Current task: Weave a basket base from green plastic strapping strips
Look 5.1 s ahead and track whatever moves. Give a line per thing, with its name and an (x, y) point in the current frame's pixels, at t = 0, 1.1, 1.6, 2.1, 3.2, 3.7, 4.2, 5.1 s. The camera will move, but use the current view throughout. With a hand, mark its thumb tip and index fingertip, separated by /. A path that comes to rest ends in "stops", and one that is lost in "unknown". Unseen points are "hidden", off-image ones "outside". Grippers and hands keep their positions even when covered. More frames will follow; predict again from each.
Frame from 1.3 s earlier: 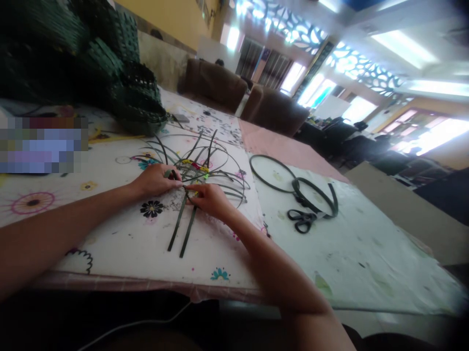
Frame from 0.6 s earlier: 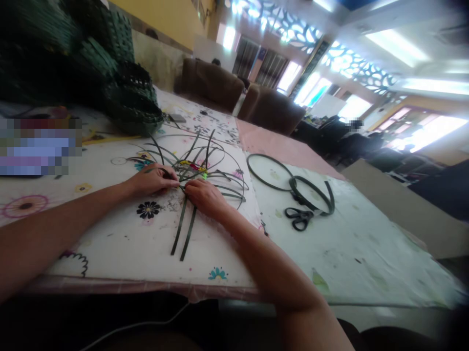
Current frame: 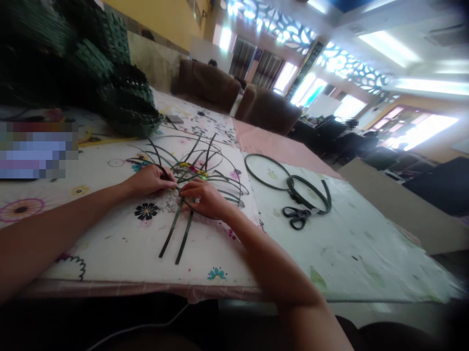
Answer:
right hand: (181, 205)/(179, 201) (189, 194)/(176, 197) (199, 175)/(187, 188) (186, 184)/(187, 184) (193, 194)/(190, 201) (195, 195)/(189, 192) (184, 190)/(184, 195) (189, 195)/(189, 200)

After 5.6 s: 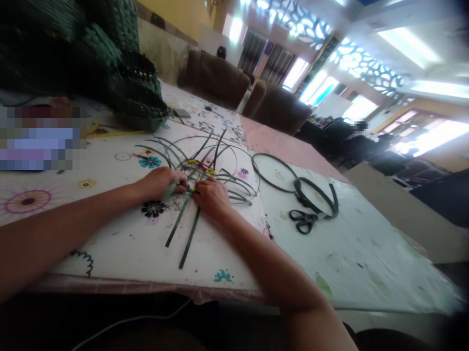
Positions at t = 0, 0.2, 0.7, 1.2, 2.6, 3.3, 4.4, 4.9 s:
right hand: (194, 194)/(194, 197) (194, 192)/(192, 192) (193, 196)/(194, 197) (194, 192)/(193, 195) (198, 189)/(196, 193) (204, 187)/(206, 190) (212, 187)/(207, 191) (212, 187)/(210, 192)

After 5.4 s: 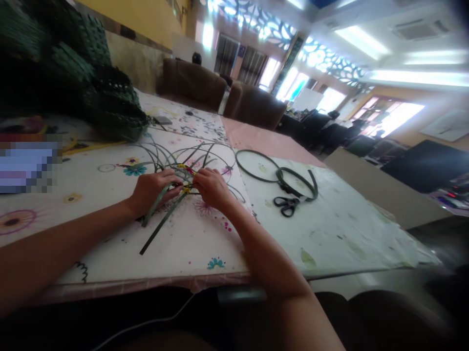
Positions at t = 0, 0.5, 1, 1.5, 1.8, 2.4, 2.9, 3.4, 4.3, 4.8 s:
green strapping basket base with colored clips: (185, 179) (183, 178) (182, 175) (178, 173) (177, 174) (177, 173) (179, 178) (181, 177) (186, 167) (183, 164)
left hand: (183, 185)/(180, 184) (179, 182)/(179, 183) (175, 179)/(175, 181) (173, 176)/(173, 180) (173, 175)/(172, 179) (169, 174)/(169, 179) (178, 191)/(179, 195) (182, 188)/(178, 191) (168, 165)/(171, 165) (167, 164)/(160, 152)
right hand: (195, 182)/(194, 188) (195, 174)/(192, 181) (197, 180)/(197, 186) (174, 200)/(160, 199) (172, 215)/(167, 211) (201, 180)/(191, 181) (188, 181)/(179, 181) (188, 193)/(188, 194) (205, 172)/(205, 182) (207, 169)/(207, 178)

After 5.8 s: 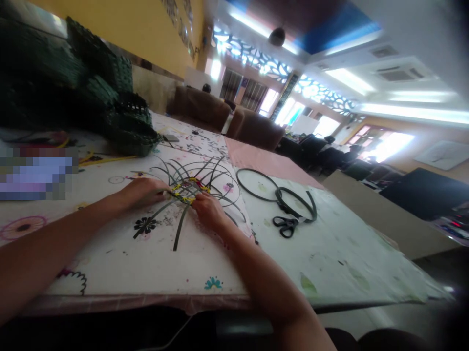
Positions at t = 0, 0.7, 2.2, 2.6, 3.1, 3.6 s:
left hand: (166, 194)/(170, 194) (180, 208)/(190, 201) (187, 209)/(185, 211) stops
right hand: (196, 206)/(196, 213) (190, 211)/(187, 214) (199, 204)/(194, 206) (200, 204)/(198, 210) (197, 194)/(197, 199) (210, 205)/(204, 207)

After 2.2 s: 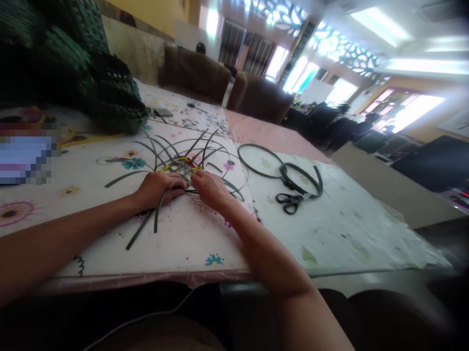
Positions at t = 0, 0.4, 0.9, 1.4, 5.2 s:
green strapping basket base with colored clips: (182, 173) (181, 171) (181, 172) (183, 171) (192, 169)
right hand: (197, 184)/(192, 185) (197, 183)/(196, 190) (193, 173)/(193, 178) (208, 184)/(201, 186) (193, 188)/(190, 188)

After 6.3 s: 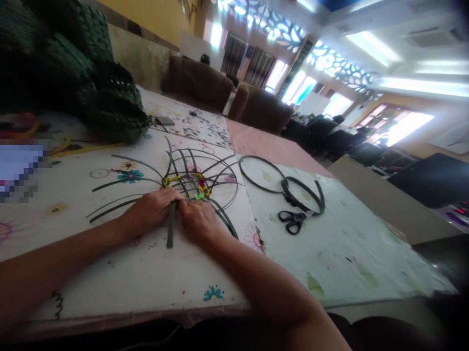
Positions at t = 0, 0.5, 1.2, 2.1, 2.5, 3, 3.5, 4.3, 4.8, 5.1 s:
green strapping basket base with colored clips: (185, 187) (184, 186) (180, 185) (174, 184) (177, 186) (180, 186) (180, 187) stops
left hand: (177, 204)/(183, 204) (178, 195)/(177, 197) (175, 201)/(175, 203) (173, 197)/(171, 203) (172, 200)/(174, 203) (174, 199)/(169, 204) unknown
right hand: (184, 211)/(181, 208) (187, 205)/(182, 207) (185, 202)/(183, 208) (189, 199)/(188, 207) (186, 196)/(187, 200) (186, 205)/(186, 211) (190, 223)/(184, 225) (189, 213)/(185, 218) (187, 211)/(191, 217) (184, 217)/(179, 214)

